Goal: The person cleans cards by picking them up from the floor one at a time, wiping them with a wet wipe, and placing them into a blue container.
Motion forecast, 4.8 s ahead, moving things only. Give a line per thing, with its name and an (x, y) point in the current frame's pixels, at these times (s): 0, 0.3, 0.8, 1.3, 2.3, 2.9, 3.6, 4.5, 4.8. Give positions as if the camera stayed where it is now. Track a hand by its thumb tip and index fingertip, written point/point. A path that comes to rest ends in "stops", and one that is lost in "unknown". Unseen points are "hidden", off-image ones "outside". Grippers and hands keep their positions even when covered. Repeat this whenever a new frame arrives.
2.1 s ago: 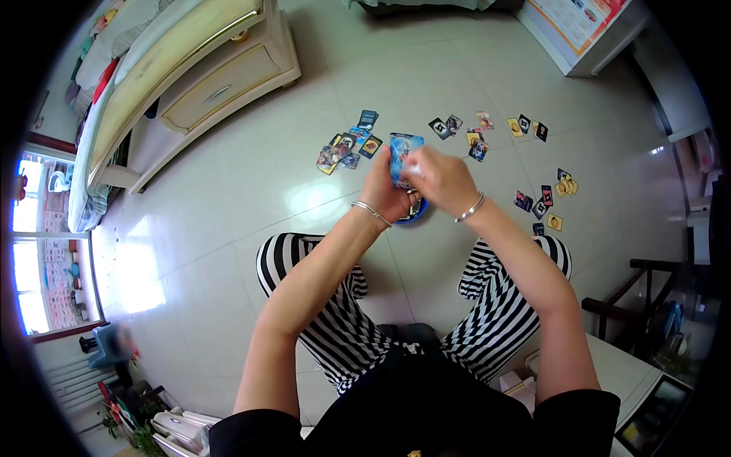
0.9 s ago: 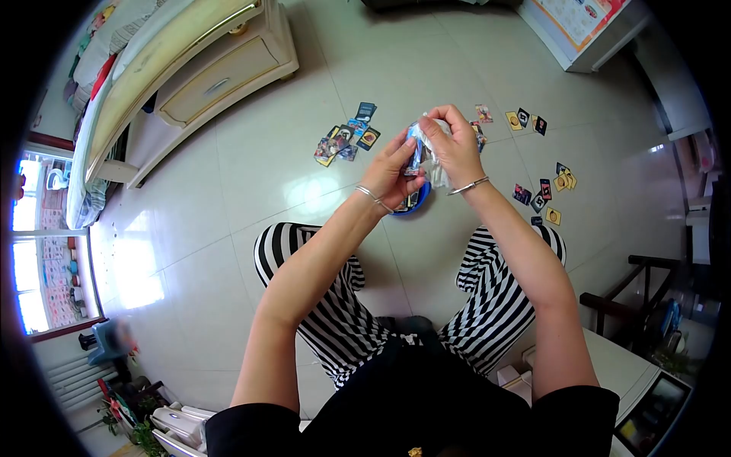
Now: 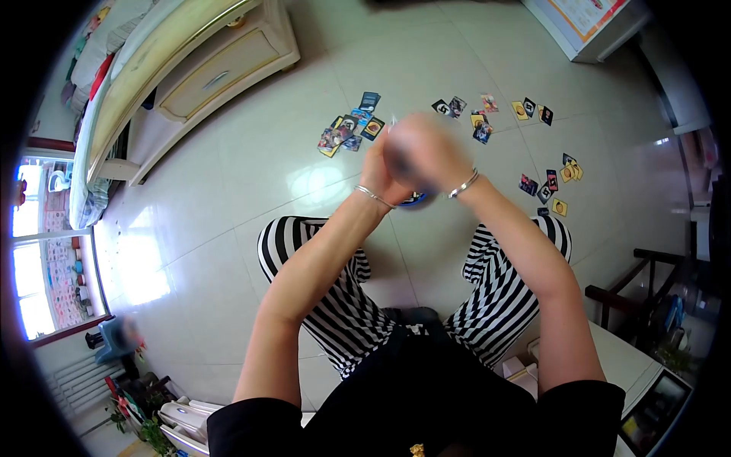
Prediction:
white wet wipe: (396, 123) (404, 116) (423, 147) (441, 178) (442, 201) (422, 198) (382, 142) (402, 142) (427, 160)
light blue character card: (400, 158) (400, 149) (392, 142) (406, 142) (403, 175) (397, 182) stops
black ramen card with yellow spiral back: (372, 128) (372, 128) (372, 128) (372, 128) (372, 128) (372, 128) (372, 128) (377, 115) (386, 141)
left hand: (393, 127)/(422, 124) (380, 124)/(408, 114) (376, 127)/(401, 116) (398, 137)/(395, 126) (397, 167)/(395, 158) (386, 178)/(381, 171) (365, 128)/(363, 126) (376, 110)/(383, 112) (384, 137)/(381, 114)
right hand: (402, 144)/(402, 137) (418, 132)/(417, 124) (400, 156)/(399, 148) (419, 141)/(415, 157) (413, 173)/(417, 178) (408, 178)/(410, 179) (370, 120)/(371, 127) (383, 114)/(388, 125) (405, 128)/(409, 135)

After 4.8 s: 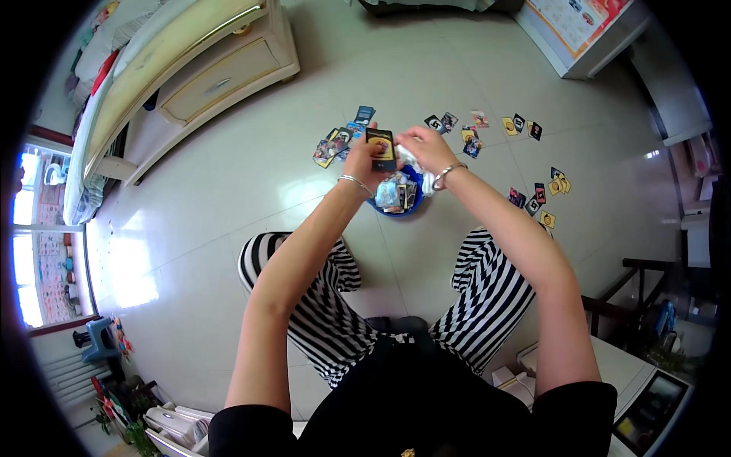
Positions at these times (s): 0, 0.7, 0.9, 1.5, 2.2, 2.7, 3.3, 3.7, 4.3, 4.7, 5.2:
white wet wipe: (418, 168) (400, 142) (393, 166) (400, 142) (422, 145) (401, 147) (433, 180) (439, 192) (423, 202) (421, 205) (367, 170)
black ramen card with yellow spiral back: (380, 150) (402, 167) (389, 148) (396, 151) (396, 139) (396, 153) (384, 154) (392, 164) (400, 187) (402, 194) (402, 194)
left hand: (379, 146)/(376, 124) (389, 145)/(410, 138) (376, 134)/(396, 125) (382, 129)/(403, 124) (382, 126)/(397, 122) (382, 125)/(410, 123) (371, 128)/(392, 121) (386, 145)/(403, 140) (393, 185)/(391, 183) (390, 191)/(387, 189) (344, 159)/(344, 163)
right hand: (398, 138)/(402, 144) (401, 148)/(404, 139) (395, 166)/(395, 156) (401, 146)/(401, 138) (412, 124)/(409, 127) (401, 152)/(402, 145) (417, 158)/(413, 164) (415, 165)/(413, 175) (408, 185)/(410, 189) (414, 192)/(419, 195) (358, 155)/(364, 159)

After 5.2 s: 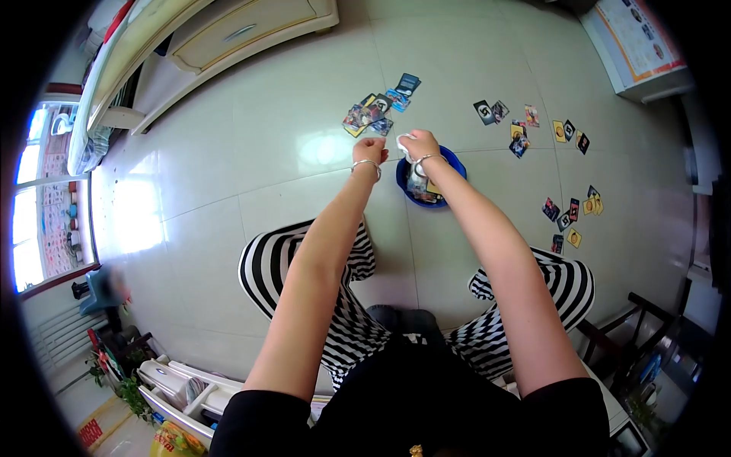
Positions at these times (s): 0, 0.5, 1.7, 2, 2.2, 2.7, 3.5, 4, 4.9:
white wet wipe: (409, 157) (372, 138) (483, 199) (485, 174) (460, 208) (473, 173) (488, 176) (468, 175) (472, 189)
dark card with red artwork: (369, 114) (368, 112) (430, 153) (466, 204) (452, 163) (452, 166) (449, 167) (454, 190) (436, 150)
left hand: (383, 138)/(382, 142) (358, 113)/(354, 109) (429, 140)/(441, 117) (464, 166)/(492, 177) (438, 141)/(473, 145) (442, 140)/(476, 141) (454, 139)/(475, 149) (452, 146)/(487, 161) (438, 136)/(459, 124)
right hand: (401, 138)/(407, 142) (368, 115)/(369, 121) (475, 169)/(468, 175) (484, 178)/(489, 167) (464, 215)/(463, 208) (473, 182)/(476, 172) (478, 170)/(479, 163) (468, 180)/(470, 170) (468, 196)/(474, 187)

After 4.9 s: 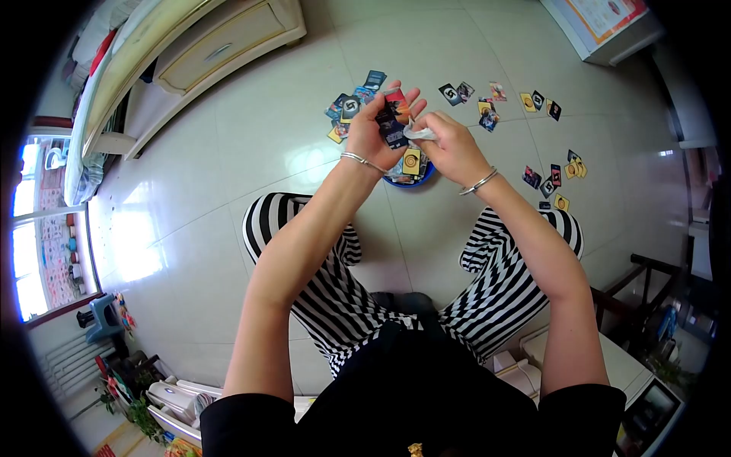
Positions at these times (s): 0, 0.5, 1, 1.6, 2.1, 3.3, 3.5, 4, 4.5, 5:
white wet wipe: (419, 134) (453, 169) (438, 182) (421, 183) (366, 134) (363, 130) (370, 129) (415, 136) (426, 111) (420, 108)
dark card with red artwork: (393, 119) (410, 128) (409, 153) (399, 162) (394, 165) stops
dark gray card with swirl emblem: (351, 106) (351, 106) (351, 106) (351, 106) (351, 106) (356, 101) (353, 100) (376, 97) (424, 152) (426, 144)
left hand: (380, 94)/(400, 83) (410, 108)/(425, 111) (403, 156)/(403, 148) (383, 154)/(382, 156) (344, 112)/(343, 114) (352, 102)/(345, 104) (354, 102)/(344, 108) (376, 84)/(386, 66) (403, 121)/(433, 123) (406, 114)/(434, 114)
right hand: (417, 140)/(420, 131) (427, 126)/(422, 134) (412, 154)/(418, 162) (409, 157)/(412, 164) (355, 110)/(355, 116) (356, 106)/(358, 112) (360, 104)/(365, 108) (388, 97)/(391, 107) (427, 112)/(431, 108) (421, 115)/(421, 105)

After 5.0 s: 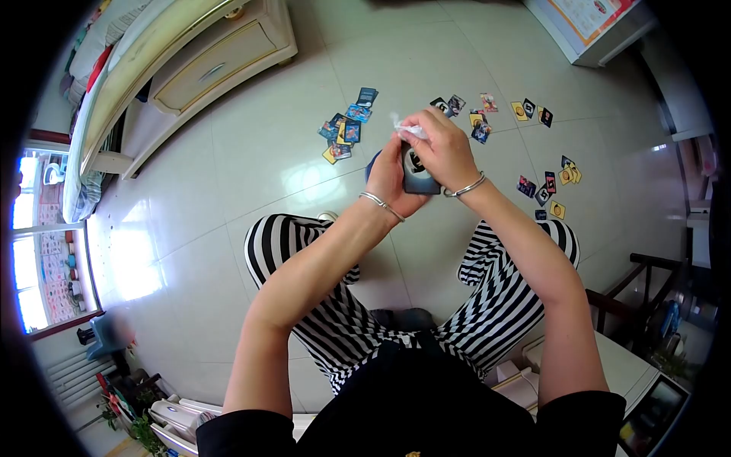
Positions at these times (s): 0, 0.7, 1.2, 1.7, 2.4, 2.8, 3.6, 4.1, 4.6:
white wet wipe: (410, 129) (435, 185) (408, 142) (392, 163) (388, 145) (431, 195) (430, 192) (420, 211) (380, 177)
dark gray card with swirl emblem: (418, 165) (385, 139) (408, 162) (414, 197) (403, 174) (371, 147) (400, 155) (398, 176) hidden
left hand: (397, 135)/(425, 134) (359, 114)/(388, 108) (379, 120)/(415, 127) (385, 132)/(413, 130) (364, 126)/(389, 127) (325, 97)/(353, 95) (396, 158)/(395, 157) (391, 191)/(388, 187) (355, 152)/(354, 153)
right hand: (411, 136)/(411, 127) (413, 172)/(414, 166) (402, 148)/(410, 139) (395, 165)/(394, 158) (392, 147)/(393, 138) (397, 161)/(405, 176) (410, 157)/(415, 167) (414, 188)/(414, 194) (370, 151)/(372, 155)

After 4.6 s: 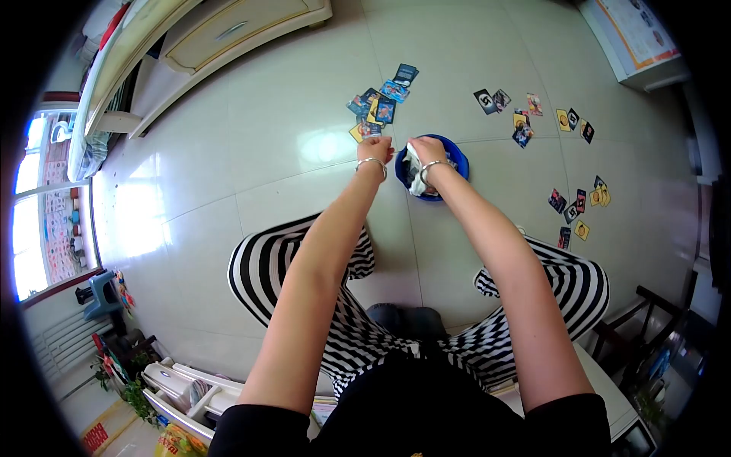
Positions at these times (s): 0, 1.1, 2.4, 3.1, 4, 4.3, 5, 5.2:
white wet wipe: (415, 171) (421, 132) (457, 180) (481, 178) (487, 176) (461, 150) (464, 194) (481, 236)
blue character card with yellow spiral back: (385, 110) (395, 104) (455, 176) (440, 145) (462, 169) (454, 184) (423, 153) (434, 154)
left hand: (390, 138)/(388, 140) (396, 102)/(397, 104) (438, 140)/(473, 138) (424, 137)/(445, 133) (450, 138)/(469, 140) (438, 139)/(479, 149) (405, 129)/(429, 112) (420, 134)/(450, 120)
right hand: (408, 140)/(408, 145) (406, 104)/(407, 112) (464, 188)/(464, 179) (472, 185)/(479, 175) (480, 161)/(482, 147) (463, 158)/(470, 149) (443, 195)/(458, 199) (468, 183)/(463, 199)

